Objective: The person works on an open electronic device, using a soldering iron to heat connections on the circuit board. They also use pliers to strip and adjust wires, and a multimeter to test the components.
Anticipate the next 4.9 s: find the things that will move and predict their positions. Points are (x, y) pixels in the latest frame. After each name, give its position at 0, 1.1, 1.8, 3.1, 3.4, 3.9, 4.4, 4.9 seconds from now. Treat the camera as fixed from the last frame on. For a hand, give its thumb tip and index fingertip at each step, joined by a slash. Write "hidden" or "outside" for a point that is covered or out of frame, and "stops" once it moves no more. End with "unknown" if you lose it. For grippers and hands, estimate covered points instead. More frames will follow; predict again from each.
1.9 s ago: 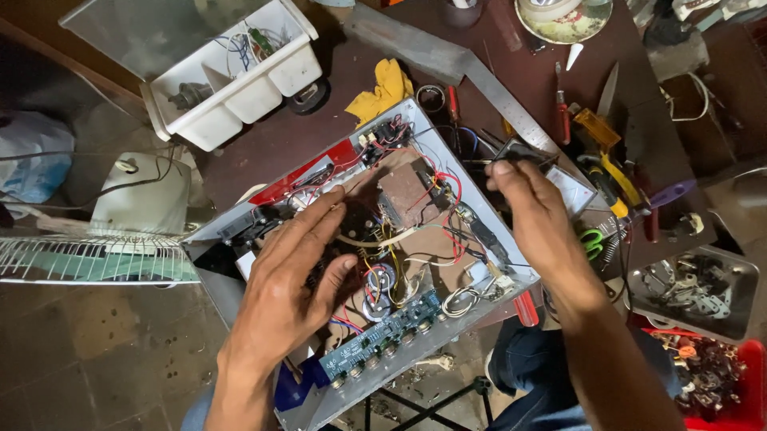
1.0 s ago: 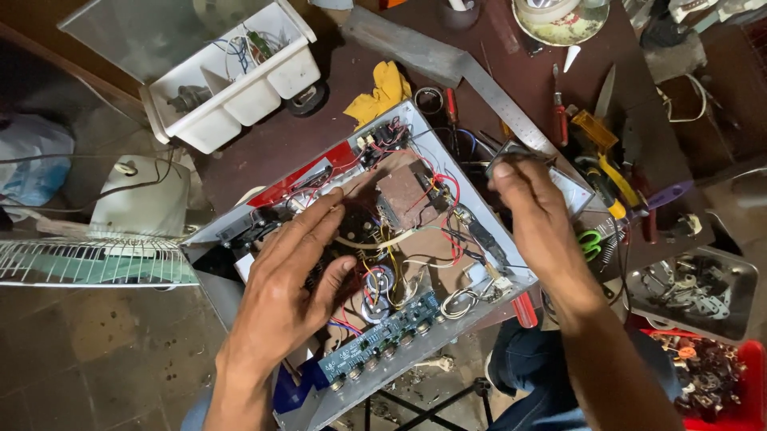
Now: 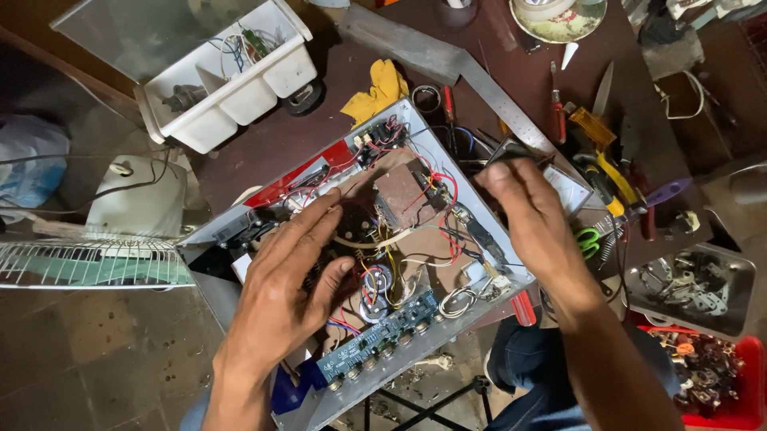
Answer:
red wire: (445, 180) (445, 180) (445, 180) (445, 180) (445, 180) (445, 180) (445, 180) (419, 162)
left hand: (353, 265)/(340, 209) (352, 264)/(341, 207) (351, 266)/(340, 207) (354, 265)/(340, 209) (354, 267)/(341, 210) (353, 268)/(341, 209) (352, 264)/(339, 206) (383, 168)/(390, 152)
right hand: (499, 170)/(481, 179) (501, 173)/(490, 206) (496, 175)/(475, 178) (501, 174)/(485, 205) (495, 176)/(477, 173) (498, 171)/(472, 179) (477, 180)/(475, 170) (446, 181)/(439, 165)

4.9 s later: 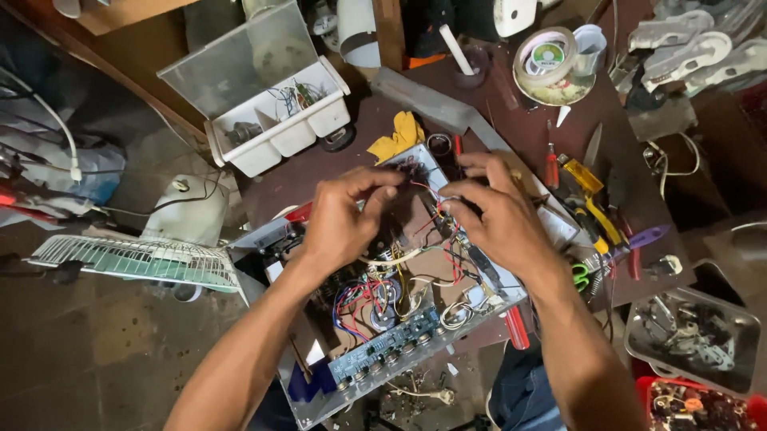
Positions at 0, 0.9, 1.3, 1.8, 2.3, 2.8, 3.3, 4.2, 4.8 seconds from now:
red wire: (429, 192) (450, 213) (449, 214) (451, 216) (450, 214) (452, 213) (454, 214) stops
left hand: (400, 192)/(406, 181) (441, 222)/(448, 216) (438, 221)/(451, 215) (443, 224)/(449, 216) (445, 221)/(448, 215) (442, 220)/(444, 217) (442, 224)/(444, 216) (442, 217)/(444, 215) (442, 217)/(445, 212)
right hand: (449, 207)/(444, 194) (458, 208)/(456, 210) (453, 211)/(453, 214) (456, 214)/(454, 210) (457, 217)/(453, 211) (455, 214)/(450, 213) (457, 215)/(459, 220) (445, 207)/(451, 207) (450, 208)/(442, 212)

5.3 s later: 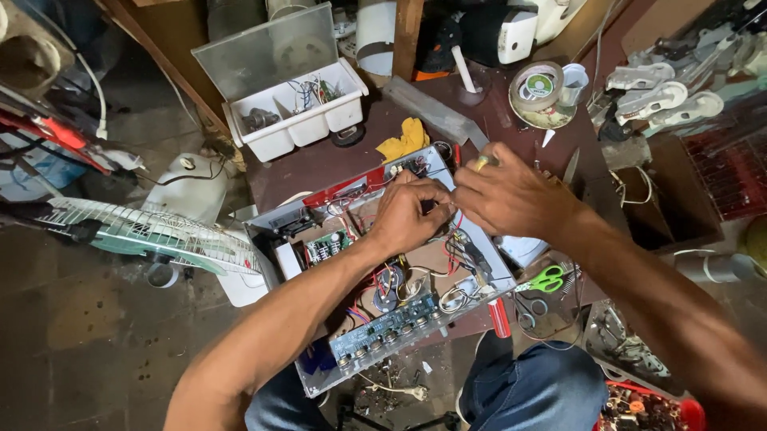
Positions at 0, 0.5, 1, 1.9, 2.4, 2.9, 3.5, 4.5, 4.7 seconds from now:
right hand: (462, 201)/(462, 201) (468, 205)/(466, 211) (467, 204)/(469, 205) (467, 202)/(465, 203) (447, 208)/(460, 210) (472, 203)/(464, 202) (448, 207)/(469, 211) (456, 208)/(464, 209) (466, 211)/(475, 201)

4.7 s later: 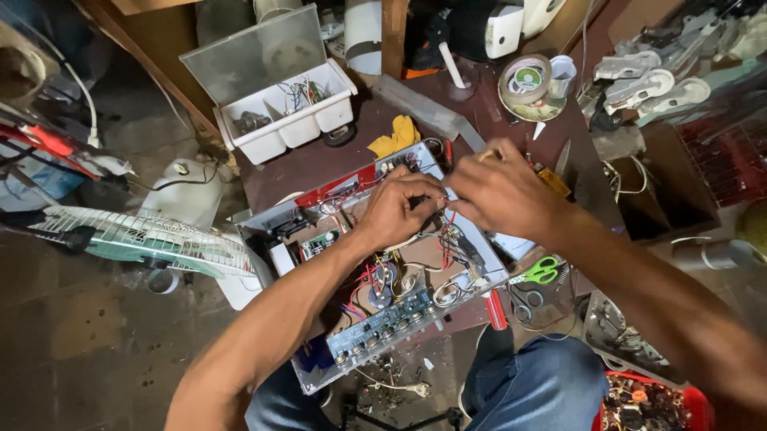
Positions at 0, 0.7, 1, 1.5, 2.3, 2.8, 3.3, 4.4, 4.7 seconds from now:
thin black wire: hidden hidden hidden hidden (439, 189) (452, 215) (457, 190) (453, 174) (452, 173)
left hand: (441, 204)/(442, 203) (441, 209)/(443, 206) (441, 209)/(443, 205) (348, 200)/(349, 168) (336, 192)/(331, 183) (343, 194)/(339, 184) (343, 197)/(341, 188) (368, 234)/(375, 225) (383, 233)/(381, 227)
right hand: (454, 205)/(462, 195) (450, 200)/(453, 200) (447, 196)/(462, 203) (456, 187)/(454, 175) (457, 215)/(452, 202) (465, 223)/(462, 217) (475, 214)/(476, 201) (476, 203)/(472, 196) (477, 201)/(471, 195)

